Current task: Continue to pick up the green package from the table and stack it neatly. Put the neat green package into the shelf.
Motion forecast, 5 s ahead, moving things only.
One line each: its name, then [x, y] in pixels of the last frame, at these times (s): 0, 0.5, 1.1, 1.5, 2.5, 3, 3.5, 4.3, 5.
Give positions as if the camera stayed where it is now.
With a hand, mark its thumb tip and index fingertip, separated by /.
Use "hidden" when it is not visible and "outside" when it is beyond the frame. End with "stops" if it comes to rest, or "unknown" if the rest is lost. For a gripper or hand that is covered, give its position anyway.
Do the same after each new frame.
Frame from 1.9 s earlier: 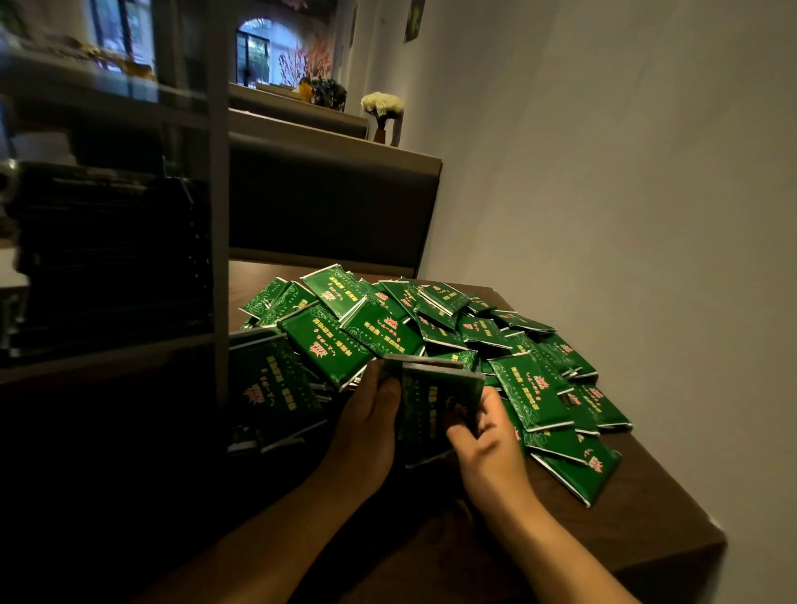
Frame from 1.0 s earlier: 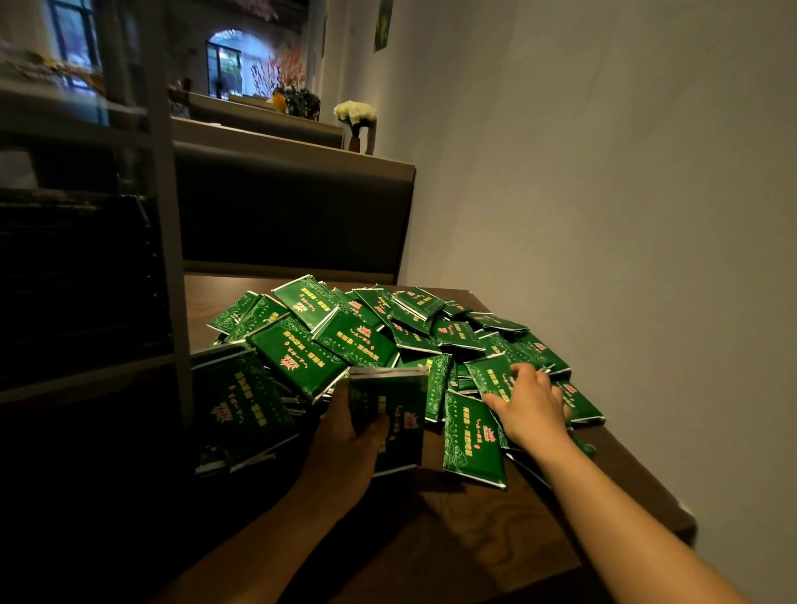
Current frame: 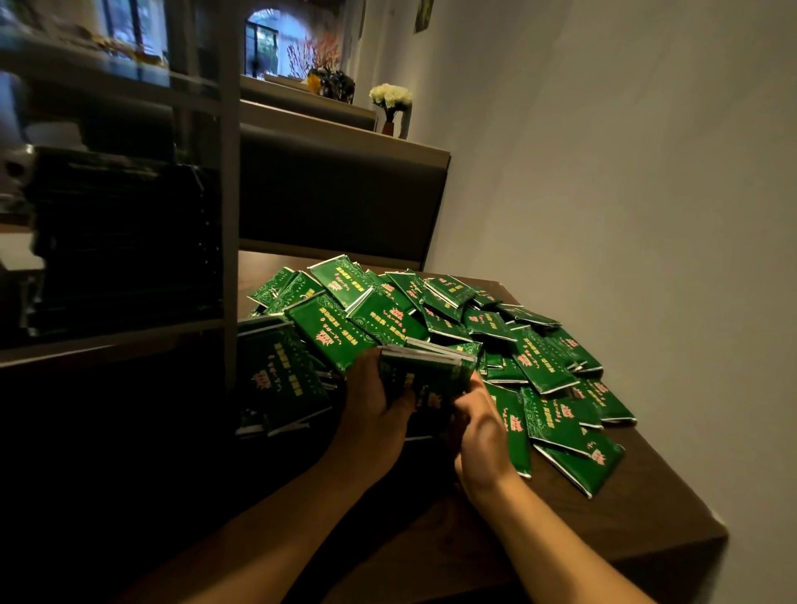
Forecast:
stack of green packages: [423, 392] [427, 394] [374, 314] [182, 266] outside outside outside hidden hidden
few green packages: [386, 319] [386, 319] [386, 319] [386, 319] [386, 319] [386, 319] [386, 319] [386, 319] [357, 328]
left hand: [413, 382]/[408, 355] [412, 398]/[426, 366] [379, 322]/[392, 313] [167, 281]/[187, 279] outside outside [192, 295]/[200, 275] [350, 357]/[337, 322] [335, 347]/[321, 303]
right hand: [447, 399]/[436, 371] [415, 416]/[413, 382] [423, 332]/[448, 309] [254, 277]/[243, 259] outside outside [237, 297]/[211, 300] [386, 320]/[394, 296] [341, 326]/[362, 304]

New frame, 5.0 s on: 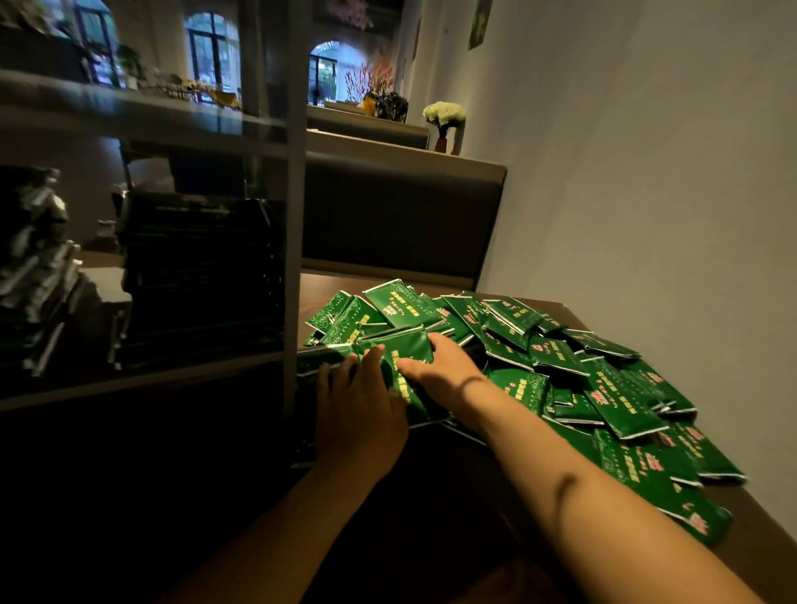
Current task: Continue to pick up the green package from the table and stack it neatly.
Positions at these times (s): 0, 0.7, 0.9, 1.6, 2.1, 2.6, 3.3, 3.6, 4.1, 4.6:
stack of green packages: [380, 371] [442, 402] [431, 399] [460, 444] [475, 468] [476, 473] [477, 475] [473, 474] [455, 443] [470, 449]
few green packages: [413, 361] [501, 407] [542, 406] [473, 408] hidden hidden hidden hidden hidden hidden
pair of green packages: hidden [635, 406] [635, 406] [635, 406] [635, 406] [627, 399] [700, 393] [569, 434] [602, 460] [505, 474]
left hand: [391, 379]/[377, 333] [430, 396]/[447, 401] [412, 392]/[426, 385] [480, 445]/[471, 400] [489, 475]/[478, 427] [491, 484]/[484, 441] [488, 485]/[488, 445] [481, 479]/[475, 420] [464, 440]/[454, 397] [452, 440]/[463, 400]
right hand: [396, 356]/[417, 332] [534, 373]/[507, 385] [579, 374]/[552, 379] [478, 415]/[495, 391] [621, 379]/[613, 362] [587, 394]/[641, 373] [672, 380]/[680, 379] [559, 433]/[559, 418] [582, 440]/[572, 418] [483, 448]/[493, 425]

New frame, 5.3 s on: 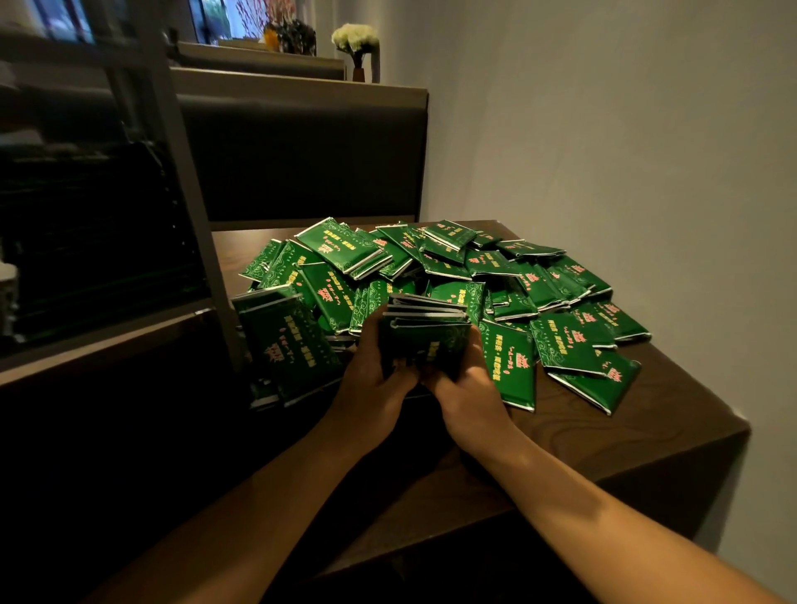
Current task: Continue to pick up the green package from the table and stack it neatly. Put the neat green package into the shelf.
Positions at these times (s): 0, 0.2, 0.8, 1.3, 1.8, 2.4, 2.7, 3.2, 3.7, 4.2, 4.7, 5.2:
stack of green packages: [423, 345] [417, 346] [410, 349] [307, 313] [76, 283] [80, 277] [74, 278] [109, 281] stops
stack of green packages: [508, 362] [508, 362] [508, 362] [508, 362] [508, 362] [508, 362] [508, 362] [508, 362] [508, 362] [516, 364] [518, 338] [518, 333]
left hand: [421, 366]/[410, 311] [411, 368]/[413, 320] [419, 352]/[408, 315] [312, 308]/[313, 305] outside/[32, 266] outside [5, 320]/outside [215, 310]/[220, 287] [455, 319]/[466, 311] [530, 366]/[499, 337] [516, 337]/[504, 315] [507, 339]/[492, 288]
right hand: [422, 367]/[424, 337] [422, 373]/[425, 377] [438, 361]/[445, 319] [362, 335]/[342, 306] [101, 311]/[49, 235] [122, 292]/[107, 233] [99, 284]/[94, 222] [249, 331]/[238, 275] [492, 345]/[468, 322] [547, 338]/[564, 321] [571, 336]/[593, 303] [579, 329]/[568, 317]

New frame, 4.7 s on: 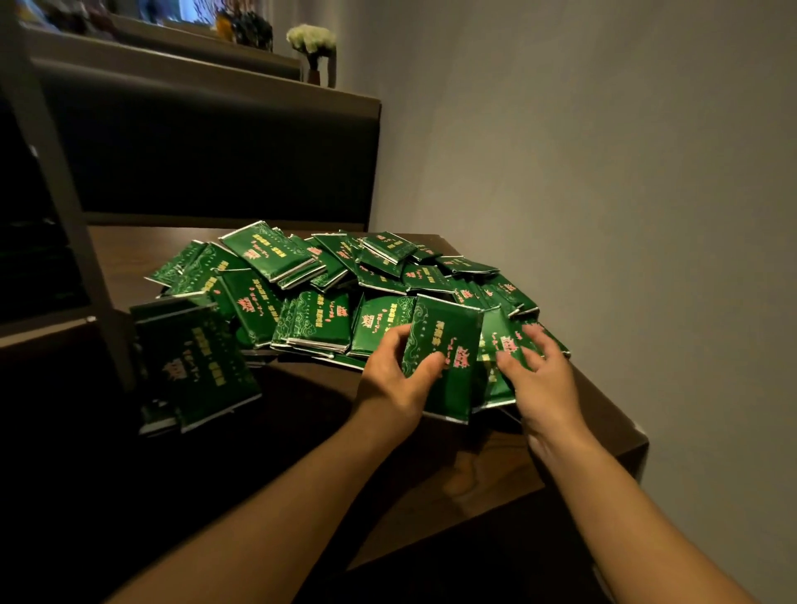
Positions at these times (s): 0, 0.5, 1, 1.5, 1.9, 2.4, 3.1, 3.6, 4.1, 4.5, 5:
stack of green packages: [442, 357] [440, 353] [447, 373] [459, 377] [457, 369] [444, 352] [302, 266] outside outside outside outside
green package: [519, 396] [519, 396] [509, 400] [513, 364] [471, 349] hidden hidden hidden hidden hidden hidden
left hand: [441, 356]/[431, 333] [432, 358]/[418, 306] [445, 376]/[439, 332] [458, 382]/[454, 357] [442, 382]/[432, 331] [447, 363]/[439, 340] [337, 268]/[313, 256] outside outside outside [79, 276]/[85, 253]
right hand: [497, 355]/[518, 323] [503, 349]/[492, 336] [487, 384]/[542, 351] [514, 342]/[533, 301] [471, 367]/[476, 315] [453, 366]/[476, 329] [305, 344]/[316, 243] outside outside outside [154, 295]/[115, 237]

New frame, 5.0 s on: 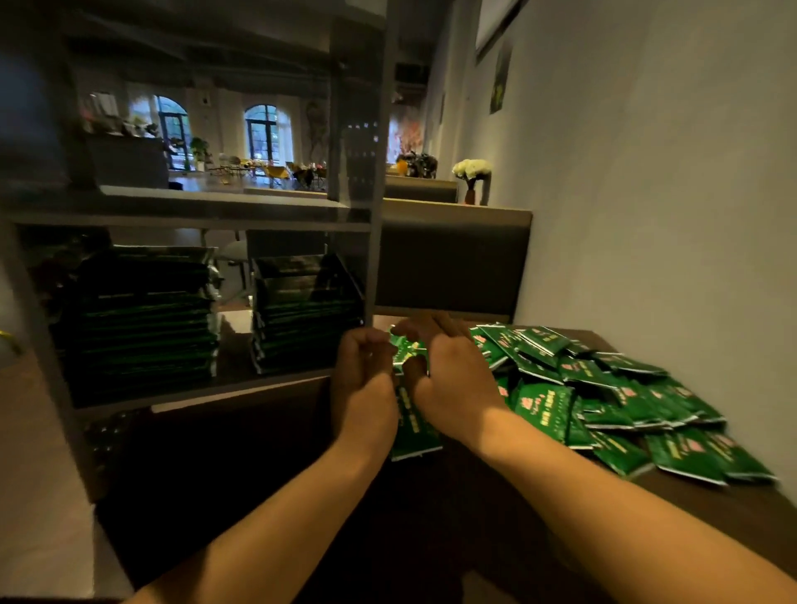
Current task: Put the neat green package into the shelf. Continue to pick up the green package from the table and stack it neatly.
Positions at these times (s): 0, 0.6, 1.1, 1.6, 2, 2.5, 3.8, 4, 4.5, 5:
stack of green packages: hidden hidden [423, 428] [496, 427] [518, 431] [521, 418] [534, 431] [529, 423] [520, 418] [459, 390]
left hand: [387, 346]/[393, 335] [444, 391]/[433, 369] [451, 406]/[427, 363] [511, 412]/[485, 356] [513, 420]/[504, 390] [517, 416]/[504, 389] [532, 445]/[537, 414] [523, 435]/[521, 404] [521, 429]/[515, 399] [461, 395]/[457, 383]
right hand: [410, 361]/[395, 326] [536, 401]/[561, 387] [550, 439]/[588, 400] [540, 446]/[537, 427] [543, 450]/[549, 423] [529, 452]/[560, 402] [526, 457]/[536, 458] [524, 451]/[541, 412] [522, 442]/[550, 400] [498, 393]/[516, 370]

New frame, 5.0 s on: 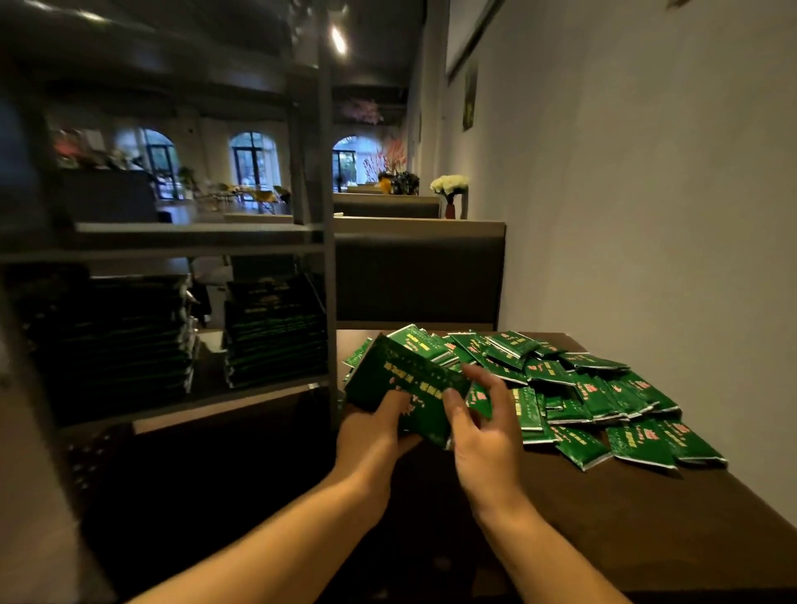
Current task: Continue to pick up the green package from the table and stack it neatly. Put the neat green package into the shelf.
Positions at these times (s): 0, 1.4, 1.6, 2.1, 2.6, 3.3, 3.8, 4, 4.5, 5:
stack of green packages: [405, 389] [105, 314] [105, 314] hidden hidden hidden hidden hidden hidden hidden
small stack of green packages: [453, 397] [453, 397] [453, 397] [453, 397] [444, 397] [441, 391] [424, 371] [413, 377] [425, 392] [426, 401]
green package: hidden hidden hidden hidden hidden hidden hidden [452, 402] [459, 383] [446, 357]
left hand: [410, 394]/[408, 384] [119, 357]/[120, 343] [195, 352]/[207, 342] [413, 361]/[417, 357] [413, 373]/[415, 370] [427, 386]/[432, 382] [426, 380]/[430, 374] [411, 380]/[412, 371] [422, 392]/[424, 382] [419, 385]/[407, 368]
right hand: [443, 390]/[456, 368] [163, 299]/[165, 304] [233, 326]/[228, 325] [434, 361]/[425, 369] [426, 402]/[451, 380] [431, 396]/[438, 366] [432, 378]/[435, 361] [460, 369]/[455, 363] [453, 400]/[463, 371] [452, 372]/[449, 365]

